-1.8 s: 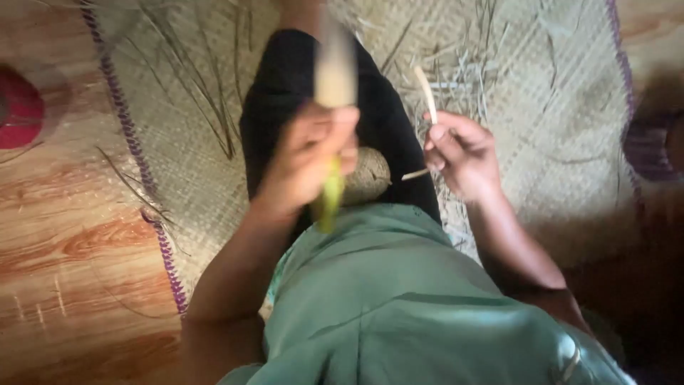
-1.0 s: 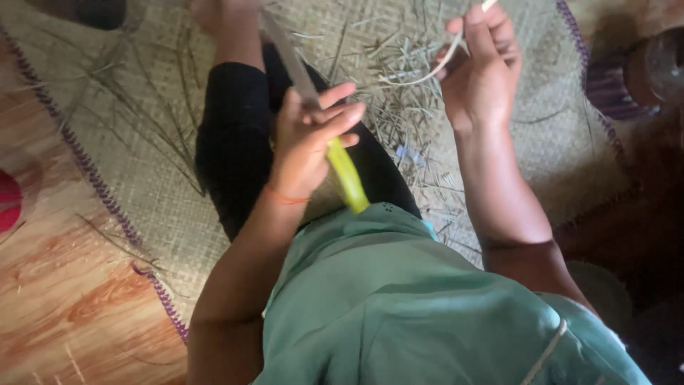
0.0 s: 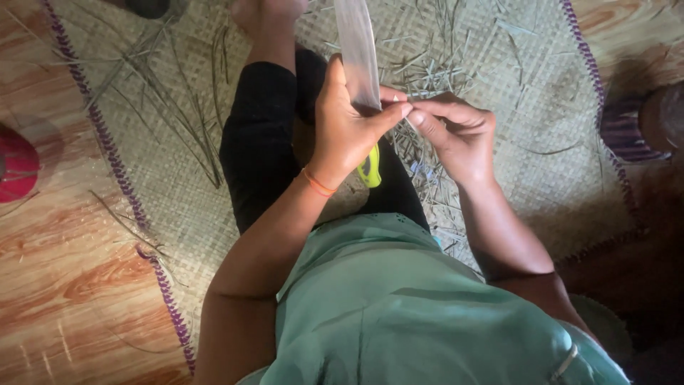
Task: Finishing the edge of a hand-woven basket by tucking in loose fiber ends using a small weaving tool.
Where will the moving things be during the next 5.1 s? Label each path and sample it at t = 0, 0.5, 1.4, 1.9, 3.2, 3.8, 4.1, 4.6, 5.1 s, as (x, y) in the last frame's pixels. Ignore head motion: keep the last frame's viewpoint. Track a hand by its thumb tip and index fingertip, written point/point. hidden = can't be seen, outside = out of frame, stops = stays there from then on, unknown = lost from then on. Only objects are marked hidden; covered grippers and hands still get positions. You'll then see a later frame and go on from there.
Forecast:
knife with yellow-green handle: (366, 94) (386, 106) (389, 112) (176, 211) (205, 246) stops
small woven basket: (342, 197) (342, 197) (342, 197) (342, 197) (353, 127) (344, 123) (354, 118) (349, 113) (343, 114)
pale fiber strip: (411, 115) (422, 111) (416, 116) (417, 127) (400, 165) (374, 167) (373, 171) (366, 169) (357, 173)
left hand: (408, 108)/(370, 66) (412, 101)/(400, 105) (405, 101)/(409, 112) (173, 186)/(174, 201) (348, 153)/(344, 91) (345, 116)/(337, 113) (350, 126)/(348, 120) (354, 144)/(352, 141) (341, 123)/(337, 118)
right hand: (411, 121)/(412, 106) (420, 110)/(423, 102) (407, 112)/(409, 106) (424, 93)/(422, 97) (388, 128)/(383, 126) (372, 128)/(369, 129) (366, 144)/(367, 137) (363, 144)/(361, 136) (359, 144)/(355, 137)

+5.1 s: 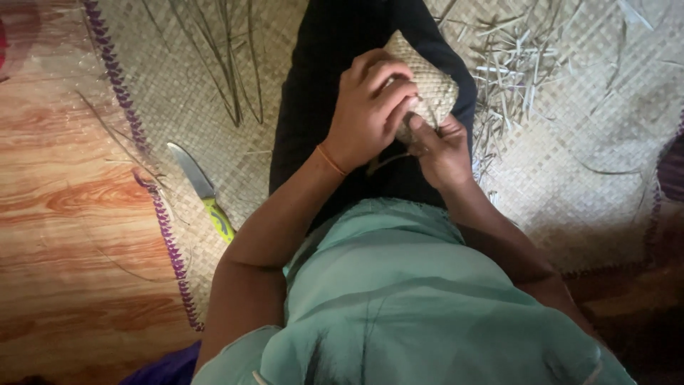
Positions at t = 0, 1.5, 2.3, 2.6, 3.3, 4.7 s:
small woven basket: (419, 86) (410, 77) (417, 64) (416, 66) (390, 94) (400, 101)
pale fiber strip: (406, 154) (404, 144) hidden hidden (375, 107) hidden
left hand: (415, 96)/(413, 90) (420, 122)/(418, 111) (419, 112)/(417, 119) (420, 113)/(419, 120) (376, 102)/(375, 86) (388, 110)/(392, 101)
right hand: (417, 122)/(415, 113) (434, 118)/(428, 121) (425, 118)/(422, 110) (426, 119)/(421, 110) (399, 133)/(383, 114) (466, 150)/(468, 134)

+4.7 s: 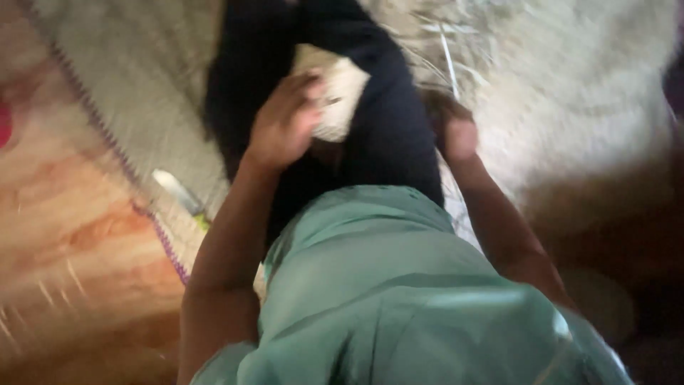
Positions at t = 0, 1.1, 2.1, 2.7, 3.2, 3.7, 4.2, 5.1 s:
small woven basket: (329, 94) (309, 74) (283, 71) (296, 66) (301, 67) (308, 64) (307, 66) (308, 71)
pale fiber strip: hidden (313, 146) (292, 157) (309, 155) (316, 147) (316, 146) (309, 154) (302, 158)
small metal weaving tool: hidden (490, 103) (357, 97) (365, 90) (362, 85) (357, 79) (353, 91) (351, 100)
left hand: (321, 106)/(321, 96) (312, 109)/(323, 110) (308, 102)/(307, 136) (311, 101)/(316, 124) (311, 100)/(320, 98) (314, 94)/(319, 81) (300, 92)/(311, 89) (297, 93)/(308, 94)
right hand: (442, 117)/(440, 100) (500, 95)/(496, 80) (372, 102)/(346, 102) (388, 96)/(358, 97) (396, 90)/(359, 83) (383, 88)/(351, 79) (361, 97)/(343, 90) (349, 104)/(341, 98)

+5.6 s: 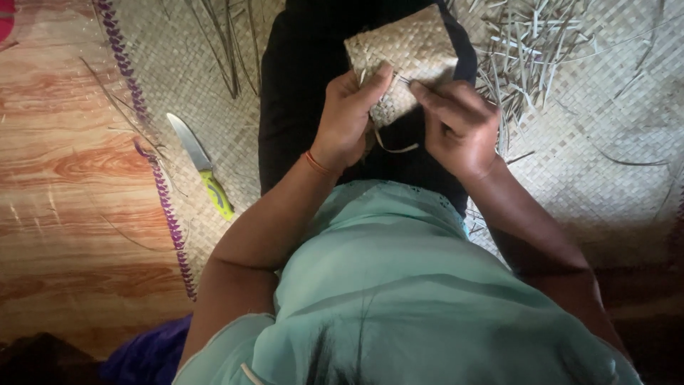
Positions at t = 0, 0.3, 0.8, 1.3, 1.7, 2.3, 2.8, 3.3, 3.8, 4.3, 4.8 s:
small woven basket: (402, 62) (383, 79) (398, 79) (403, 83) (403, 83) (407, 75) (409, 98) (418, 79) (412, 81) stops
pale fiber strip: (376, 133) (359, 174) (363, 101) (297, 115) (296, 122) (366, 62) (376, 89) (377, 97) (359, 117) (363, 118) (403, 106)
small metal weaving tool: (423, 90) (412, 100) (415, 103) (419, 99) (420, 99) (429, 91) (444, 91) (451, 99) (443, 100) (440, 101) (448, 107)
left hand: (383, 76)/(397, 74) (362, 102)/(375, 101) (360, 105)/(355, 98) (381, 92)/(368, 92) (379, 92)/(371, 93) (365, 64)/(368, 59) (432, 5)/(461, 5) (416, 55)/(411, 56) (392, 88)/(389, 85) (398, 94)/(392, 87) (403, 108)/(397, 106)
right hand: (425, 96)/(416, 87) (417, 98)/(406, 94) (431, 102)/(415, 100) (418, 102)/(417, 97) (419, 103)/(418, 95) (424, 96)/(421, 89) (429, 94)/(422, 82) (430, 95)/(423, 85) (428, 99)/(426, 90) (433, 106)/(424, 97) (448, 118)/(429, 103)

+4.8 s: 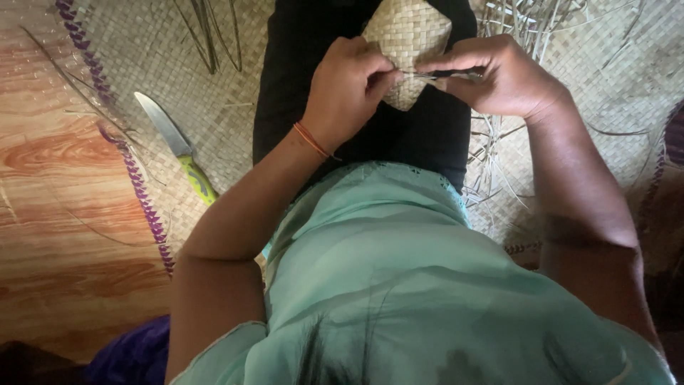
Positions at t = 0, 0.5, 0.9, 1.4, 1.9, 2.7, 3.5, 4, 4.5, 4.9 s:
small woven basket: (406, 48) (408, 52) (406, 51) (399, 44) (398, 40) (403, 41) (392, 64) (385, 62) (383, 62) (382, 54)
pale fiber strip: (398, 75) (421, 83) (423, 79) (399, 78) (396, 76) (388, 67) (354, 98) (360, 102) (361, 104) (366, 117)
small metal weaving tool: (444, 74) (469, 78) (487, 49) (459, 64) (462, 61) (448, 18) (425, 97) (425, 88) (415, 81) (436, 62)
left hand: (395, 76)/(389, 75) (409, 87)/(401, 86) (416, 86)/(403, 85) (413, 98)/(395, 74) (411, 93)/(393, 69) (405, 92)/(396, 51) (362, 96)/(360, 91) (370, 94)/(367, 89) (373, 100)/(371, 99) (385, 139)/(383, 103)
right hand: (442, 86)/(423, 69) (465, 88)/(435, 73) (481, 58)/(465, 46) (436, 74)/(437, 69) (441, 65)/(441, 63) (432, 27)/(437, 3) (406, 103)/(406, 90) (395, 94)/(401, 79) (400, 88)/(401, 80) (413, 77)/(413, 72)

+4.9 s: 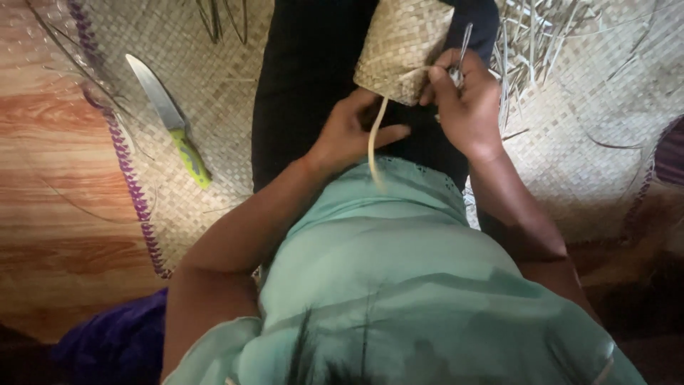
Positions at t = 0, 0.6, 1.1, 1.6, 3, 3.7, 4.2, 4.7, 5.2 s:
small woven basket: (404, 48) (413, 33) (418, 37) (421, 36) (409, 49) (424, 52) (423, 58) stops
pale fiber strip: (381, 113) (399, 38) (449, 58) (454, 65) hidden (378, 36) (380, 38) (371, 36) (369, 39)
small metal weaving tool: (460, 62) (499, 72) (520, 100) (548, 109) (495, 68) (494, 75) (471, 65) (475, 48) (478, 65)
left hand: (399, 138)/(400, 99) (402, 66)/(410, 64) (397, 55)/(409, 52) (396, 55)/(404, 56) (417, 77)/(428, 60) (414, 61)/(423, 50) (416, 68)/(424, 76) (411, 63)/(421, 69) (412, 81)/(419, 76)
right hand: (433, 75)/(434, 70) (483, 58)/(480, 60) (513, 87)/(515, 86) (532, 103)/(535, 102) (457, 40)/(452, 35) (468, 81)/(464, 80) (443, 81)/(444, 83) (433, 61)/(448, 71) (449, 75)/(453, 83)

